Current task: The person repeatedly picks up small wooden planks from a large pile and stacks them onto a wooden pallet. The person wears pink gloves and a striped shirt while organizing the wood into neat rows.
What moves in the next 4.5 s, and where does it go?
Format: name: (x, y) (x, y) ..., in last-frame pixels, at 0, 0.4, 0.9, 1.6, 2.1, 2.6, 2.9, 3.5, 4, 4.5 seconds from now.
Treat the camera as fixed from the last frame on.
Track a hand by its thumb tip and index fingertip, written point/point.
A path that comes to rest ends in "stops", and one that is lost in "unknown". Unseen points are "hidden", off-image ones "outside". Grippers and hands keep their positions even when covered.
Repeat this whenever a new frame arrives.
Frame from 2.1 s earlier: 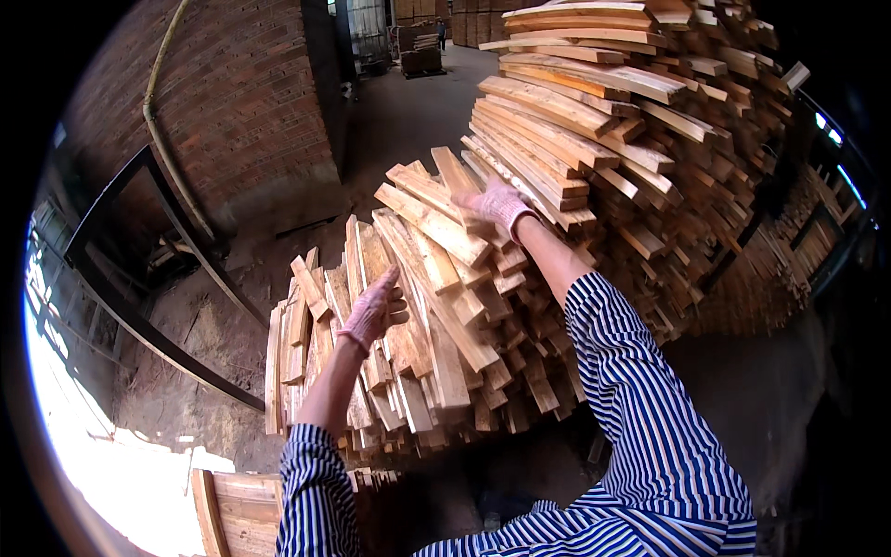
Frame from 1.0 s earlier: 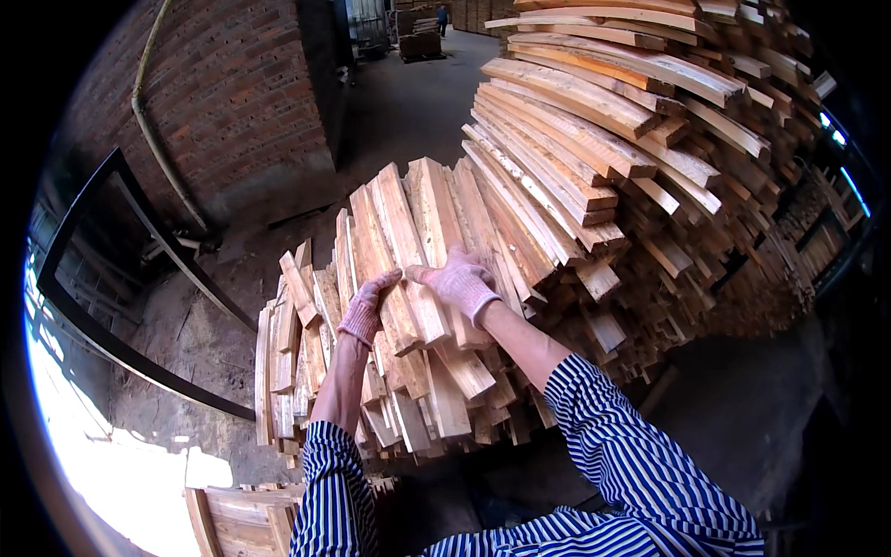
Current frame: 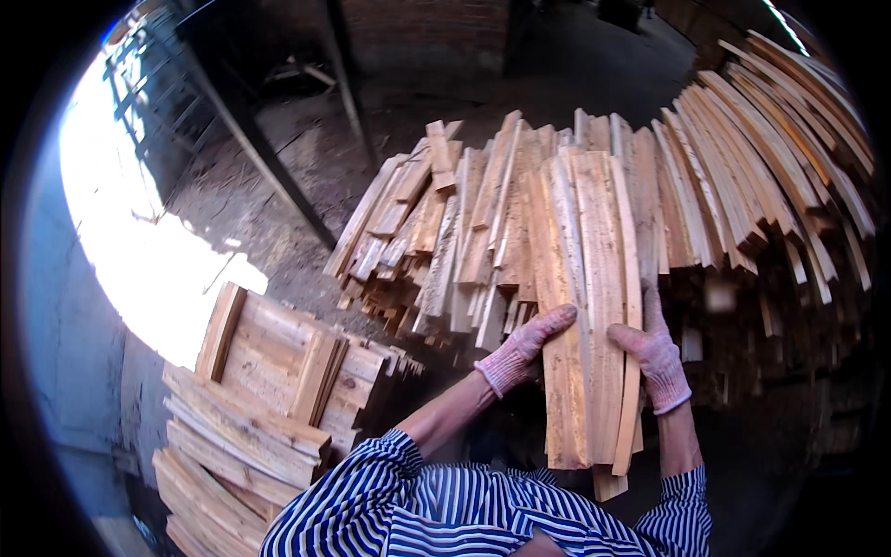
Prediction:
bundle of wooden planks: (592, 306) (367, 227) (137, 302) (231, 365) (271, 356) (274, 333) (244, 381) stops
pale wooden plank: hidden hidden hidden hidden outside outside outside (218, 548) (231, 520) (237, 544)
yellowish wooden plank: hidden hidden hidden hidden (225, 540) (225, 540) (225, 540) (221, 530) (234, 504) (229, 533)
knotty wooden plank: hidden hidden hidden hidden hidden (223, 523) (223, 523) (219, 519) (231, 489) (233, 520)
left hand: (573, 309)/(583, 309) (345, 379)/(313, 262) (177, 387)/(152, 351) (170, 345)/(173, 340) (225, 336)/(192, 328) (206, 547)/(191, 547) outside/(228, 553) (192, 518)/(202, 501) (214, 487)/(222, 491) (218, 518)/(214, 524)
right hand: (613, 329)/(636, 279) (459, 318)/(463, 219) (183, 339)/(165, 284) (208, 352)/(204, 300) (267, 328)/(263, 311) (272, 314)/(269, 301) (220, 340)/(206, 314) (224, 528)/(223, 474) (221, 456)/(213, 416) (222, 455)/(214, 417)

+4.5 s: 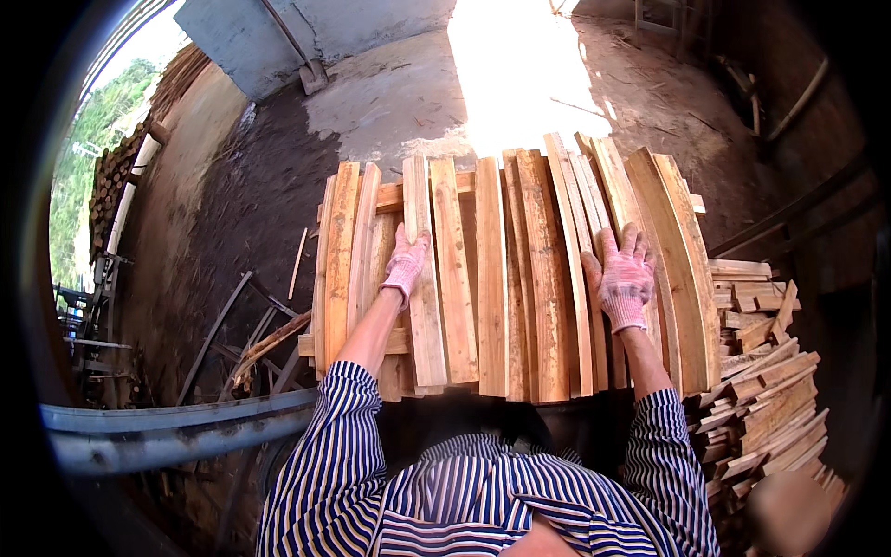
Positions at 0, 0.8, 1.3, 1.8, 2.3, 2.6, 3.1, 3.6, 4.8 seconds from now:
orange wooden plank: (338, 262) (345, 268) (344, 272) (345, 281) (319, 285) (328, 281) (326, 283) (315, 280) (315, 280)
pinkish wooden plank: (363, 258) (372, 265) (371, 269) (376, 278) (363, 277) (337, 283) (330, 284) stops
pale wooden plank: (422, 272) (396, 271) (396, 271) (396, 271) (396, 271) (396, 271) (375, 277) (353, 284) (353, 284)
yellowish wooden plank: (454, 269) (454, 269) (454, 269) (454, 269) (454, 269) (454, 269) (454, 269) (436, 268) (377, 279)
knotty wooden plank: (490, 276) (490, 276) (490, 276) (490, 276) (490, 276) (490, 276) (490, 276) (490, 276) (512, 283)
left hand: (431, 232)/(403, 222) (333, 257)/(349, 258) (349, 257)/(361, 255) (373, 270)/(349, 251) (342, 266)/(331, 261) (340, 260)/(339, 253) (343, 258)/(337, 246) (336, 261)/(333, 243) (332, 260)/(332, 243)
right hand: (586, 254)/(613, 230) (355, 268)/(388, 241) (340, 267)/(377, 236) (371, 278)/(395, 241) (358, 276)/(380, 245) (345, 274)/(364, 248) (377, 276)/(397, 243) (440, 268)/(449, 243) (484, 263)/(503, 237)

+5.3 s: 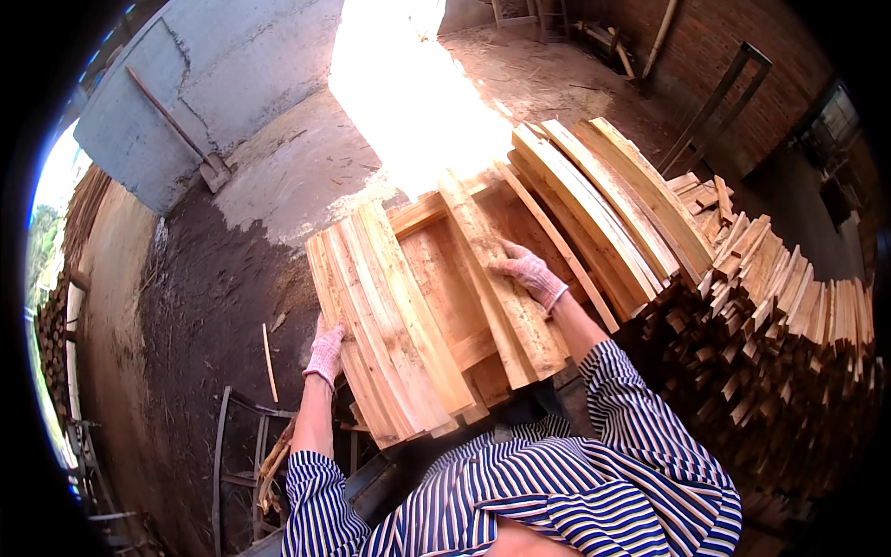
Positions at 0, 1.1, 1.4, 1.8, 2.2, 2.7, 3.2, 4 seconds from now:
knotty wooden plank: (501, 274) (441, 298) stops
tan wooden plank: (560, 246) (560, 246) (544, 250) (479, 272) (465, 286) stops
brown wooden plank: (578, 240) (578, 217) (582, 230) (582, 230) (582, 224) (494, 270) (483, 279) (483, 279)
pale narrow wooden plank: (592, 220) (592, 220) (592, 220) (592, 220) (592, 220) (592, 220) (595, 211) (503, 264)
right hand: (488, 276)/(482, 245) (577, 210)/(577, 195) (533, 257)/(546, 220) (458, 275)/(479, 233) (576, 225)/(572, 197) (486, 258)/(487, 244) (573, 214)/(573, 188) (493, 261)/(511, 225)

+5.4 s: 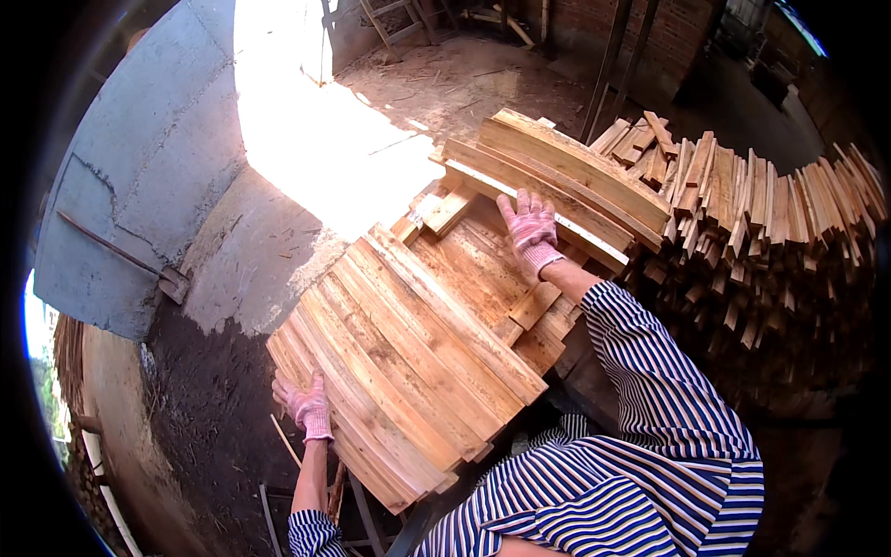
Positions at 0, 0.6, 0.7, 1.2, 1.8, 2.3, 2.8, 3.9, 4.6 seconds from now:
thin wooden plank: (536, 212) (476, 271) (477, 279) (477, 279) (477, 279) hidden hidden hidden hidden
golden wooden plank: (546, 195) (546, 195) (539, 192) (487, 255) (479, 284) (479, 284) (479, 284) hidden hidden
long light wooden plank: hidden hidden (556, 165) (556, 165) (549, 193) (551, 222) (513, 247) (495, 250) (492, 239)
tan wooden plank: hidden hidden hidden (548, 196) (548, 196) (548, 196) (526, 231) (476, 271) (475, 281)
smooth wooden plank: hidden hidden hidden hidden hidden (581, 194) (581, 194) (581, 194) (553, 192)
left hand: (322, 371)/(278, 370) (422, 279)/(392, 263) (421, 279)/(391, 263) unknown
right hand: (515, 228)/(507, 200) (464, 256)/(461, 224) (505, 215)/(499, 183) (473, 249)/(468, 228) (520, 225)/(510, 209) (471, 258)/(468, 226) (525, 249)/(518, 219) (477, 260)/(476, 244) (544, 192)/(538, 173)

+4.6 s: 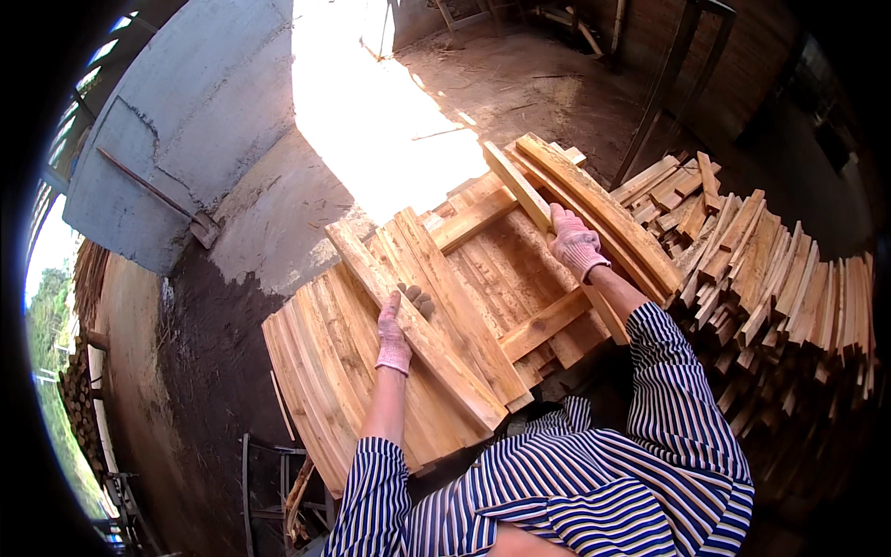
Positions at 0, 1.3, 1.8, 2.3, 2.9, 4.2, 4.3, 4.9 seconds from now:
long light wooden plank: (416, 324) (446, 310) (426, 322) (452, 312) (458, 305) hidden hidden hidden
smooth wooden plank: (554, 240) (483, 305) (483, 305) (483, 305) (483, 305) hidden hidden hidden
rough golden wooden plank: hidden (576, 213) (509, 274) (507, 285) (507, 285) hidden hidden hidden
slim wooden plank: hidden hidden (586, 231) (592, 221) (563, 243) (633, 360) (624, 393) (605, 322)
left hand: (392, 292)/(401, 289) (393, 294)/(405, 289) (393, 290)/(404, 283) (391, 294)/(401, 289) (392, 291)/(402, 286) (599, 313)/(592, 269) (585, 312)/(579, 271) (555, 259)/(548, 235)
right hand: (550, 234)/(550, 211) (576, 223)/(563, 188) (510, 260)/(512, 224) (591, 225)/(576, 199) (549, 243)/(547, 215) (615, 374)/(644, 353) (609, 394)/(635, 383) (591, 352)/(622, 325)

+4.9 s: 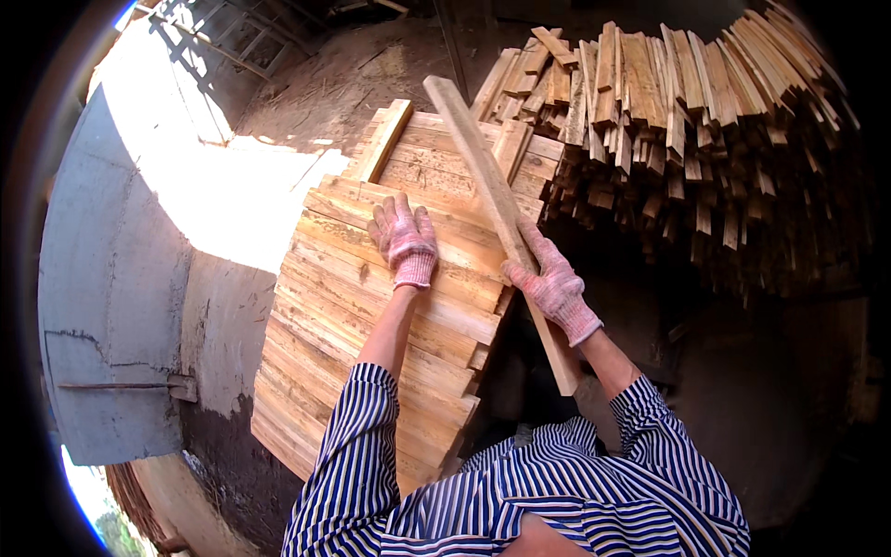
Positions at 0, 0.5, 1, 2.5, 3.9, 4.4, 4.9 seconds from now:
slim wooden plank: (504, 230) (413, 215) (416, 217) (416, 217) hidden hidden hidden
pale wooden slats: hidden hidden hidden (678, 76) (650, 72) (664, 83) (669, 84)
left hand: (425, 207)/(406, 192) (400, 213)/(381, 202) (425, 217)/(395, 197) (431, 230)/(418, 202) (623, 105)/(620, 113) (658, 117)/(655, 129) (665, 112)/(663, 126)
right hand: (506, 267)/(524, 220) (410, 219)/(401, 200) (444, 158)/(438, 153) (671, 130)/(690, 115) (659, 93)/(669, 101) (664, 114)/(658, 123) (658, 135)/(659, 142)

